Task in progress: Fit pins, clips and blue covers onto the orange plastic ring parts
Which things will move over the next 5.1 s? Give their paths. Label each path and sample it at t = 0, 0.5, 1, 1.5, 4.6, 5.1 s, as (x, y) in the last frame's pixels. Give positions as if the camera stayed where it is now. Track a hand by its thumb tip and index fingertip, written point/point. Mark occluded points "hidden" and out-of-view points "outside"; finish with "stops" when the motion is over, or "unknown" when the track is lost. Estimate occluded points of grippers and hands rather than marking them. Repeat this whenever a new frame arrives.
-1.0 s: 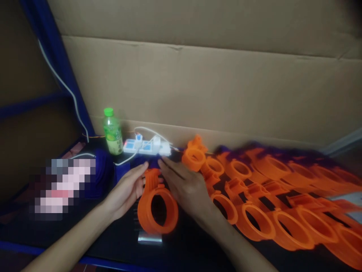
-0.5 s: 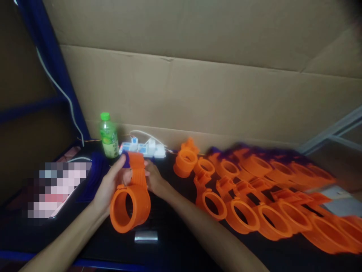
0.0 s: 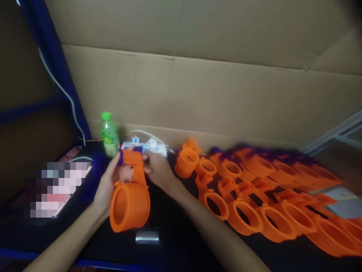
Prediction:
orange plastic ring part: (131, 198) (148, 197) (153, 190) (155, 191) hidden (239, 160)
blue plastic cover: hidden (155, 166) (156, 172) (163, 185) hidden (227, 145)
small blue clip: (121, 157) (130, 163) (130, 168) (135, 182) hidden hidden
left hand: (123, 152)/(137, 145) (131, 159)/(136, 152) (137, 164)/(131, 151) (149, 182)/(139, 154) (145, 167)/(150, 161) (145, 168)/(150, 162)
right hand: (140, 157)/(142, 161) (147, 178)/(151, 168) (149, 180)/(151, 170) (156, 173)/(155, 167) unknown

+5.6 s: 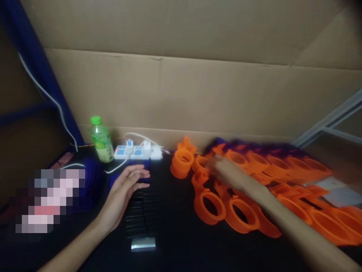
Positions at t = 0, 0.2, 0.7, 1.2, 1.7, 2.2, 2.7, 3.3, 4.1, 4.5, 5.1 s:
orange plastic ring part: (201, 164) (204, 155) (142, 202) (126, 204) (125, 207) (127, 208) (128, 222) (129, 228) (132, 232) (129, 214) (121, 207)
silver metal strip: hidden hidden hidden hidden hidden (154, 242) (169, 185) (167, 186) (151, 177) (140, 165) (143, 168)
left hand: (138, 171)/(144, 165) (139, 172)/(146, 168) (136, 171)/(144, 163) (124, 163)/(135, 166) (128, 163)/(137, 166) (130, 165)/(136, 168) (144, 178)/(148, 172) (148, 184)/(152, 175) (150, 183)/(152, 182) (139, 170)/(141, 172) (128, 164)/(134, 169)
right hand: (213, 167)/(210, 170) (218, 161)/(214, 164) (159, 226)/(155, 226) (156, 253)/(147, 239) (158, 259)/(146, 249) (175, 249)/(157, 240) (175, 187)/(173, 189) (170, 181)/(170, 186) (155, 165)/(151, 172) (149, 169)/(144, 164) (153, 191)/(151, 191)

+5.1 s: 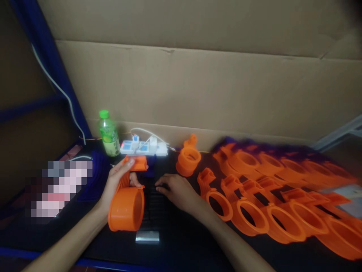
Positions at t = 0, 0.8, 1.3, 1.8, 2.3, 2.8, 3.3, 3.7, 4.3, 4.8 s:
orange plastic ring part: (127, 201) (144, 215) (148, 220) (128, 206) (134, 206) (140, 208) (143, 214) (142, 214) (153, 216) (133, 194)
silver metal strip: (149, 164) (153, 168) (155, 172) (150, 169) (145, 166) (141, 163) (144, 165) (144, 166) hidden hidden
small black pin: hidden (160, 174) (155, 178) (140, 161) (139, 162) (142, 166) (145, 169) (145, 169) hidden hidden
small blue clip: hidden hidden hidden hidden hidden (152, 167) (152, 173) (151, 175) (151, 170) (123, 155)
left hand: (135, 159)/(140, 165) (156, 178)/(153, 173) (161, 181)/(158, 178) (137, 162)/(145, 168) (141, 163)/(144, 168) (143, 165)/(141, 171) (145, 169)/(145, 170) (144, 167)/(147, 170) (145, 168)/(152, 173) (122, 151)/(137, 157)
right hand: (158, 187)/(156, 187) (166, 178)/(167, 172) (166, 182)/(161, 174) (164, 172)/(152, 161) (158, 161)/(152, 157) (157, 172)/(152, 165) (159, 177)/(154, 171) (159, 179)/(153, 172) (160, 178)/(156, 169) (148, 162)/(144, 163)

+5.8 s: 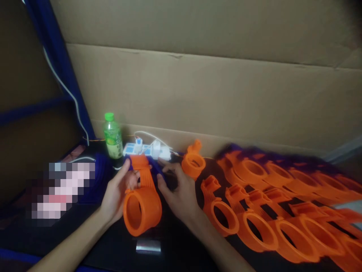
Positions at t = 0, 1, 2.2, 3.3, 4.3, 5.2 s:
orange plastic ring part: (143, 204) (158, 199) (153, 207) hidden (224, 175) (224, 175)
orange plastic ring part: (193, 161) (193, 161) (193, 161) (193, 161) (194, 159) (128, 199)
blue plastic cover: (157, 169) (157, 176) (163, 198) hidden hidden (211, 157)
small blue clip: (128, 162) (136, 171) (141, 194) hidden hidden hidden
left hand: (131, 159)/(148, 162) (145, 173)/(143, 160) (145, 201)/(151, 164) (143, 168)/(150, 160) (146, 171)/(154, 168) (127, 156)/(136, 157)
right hand: (159, 173)/(163, 174) (159, 187)/(159, 177) (161, 182)/(161, 182) unknown

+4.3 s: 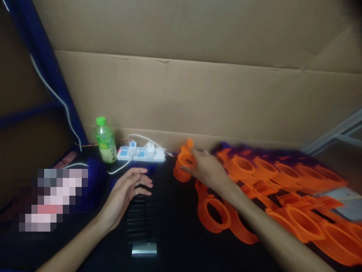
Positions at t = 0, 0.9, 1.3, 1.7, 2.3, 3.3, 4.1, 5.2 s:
orange plastic ring part: (186, 159) (120, 203) (124, 204) (124, 207) (129, 226) (131, 232) (130, 222) (125, 205)
silver metal strip: hidden hidden hidden (148, 252) (168, 185) (167, 188) (144, 172) hidden
left hand: (139, 173)/(147, 170) (120, 159)/(129, 160) (126, 160)/(134, 159) (129, 163)/(134, 160) (146, 183)/(151, 174) (152, 190)/(155, 180) (148, 181)/(148, 178) (128, 162)/(132, 168)
right hand: (182, 164)/(189, 147) (151, 264)/(147, 250) (163, 255)/(160, 257) (160, 251)/(158, 258) (175, 185)/(176, 192) (176, 185)/(175, 192) (151, 170)/(150, 175) (159, 176)/(158, 171)

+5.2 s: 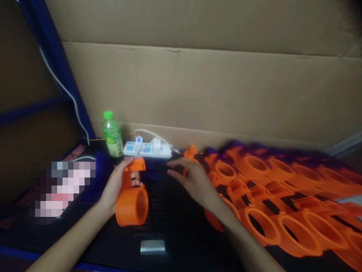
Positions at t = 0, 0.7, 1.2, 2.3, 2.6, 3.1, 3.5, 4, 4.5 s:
orange plastic ring part: (132, 199) (147, 221) (135, 209) (145, 222) (149, 219) (146, 222) (152, 225) (156, 225) (153, 232)
small black pin: (177, 169) (150, 174) hidden (149, 174) (147, 172) (148, 172) (149, 174) (144, 178) (150, 179)
small blue clip: hidden hidden hidden (160, 175) (162, 172) (161, 176) (159, 178) (159, 181) (157, 185)
left hand: (135, 157)/(139, 164) (150, 171)/(154, 180) (138, 158)/(144, 172) (153, 172)/(153, 176) (151, 170)/(151, 172) (149, 169)/(148, 168) (152, 171)/(151, 171) (153, 176)/(150, 172) (153, 176)/(155, 175)
right hand: (167, 172)/(165, 168) (160, 179)/(152, 168) (158, 183)/(152, 175) (165, 183)/(161, 177) (168, 177)/(165, 171) (162, 182)/(159, 169) (167, 181)/(162, 175) (164, 187)/(158, 181) (165, 190)/(158, 184)

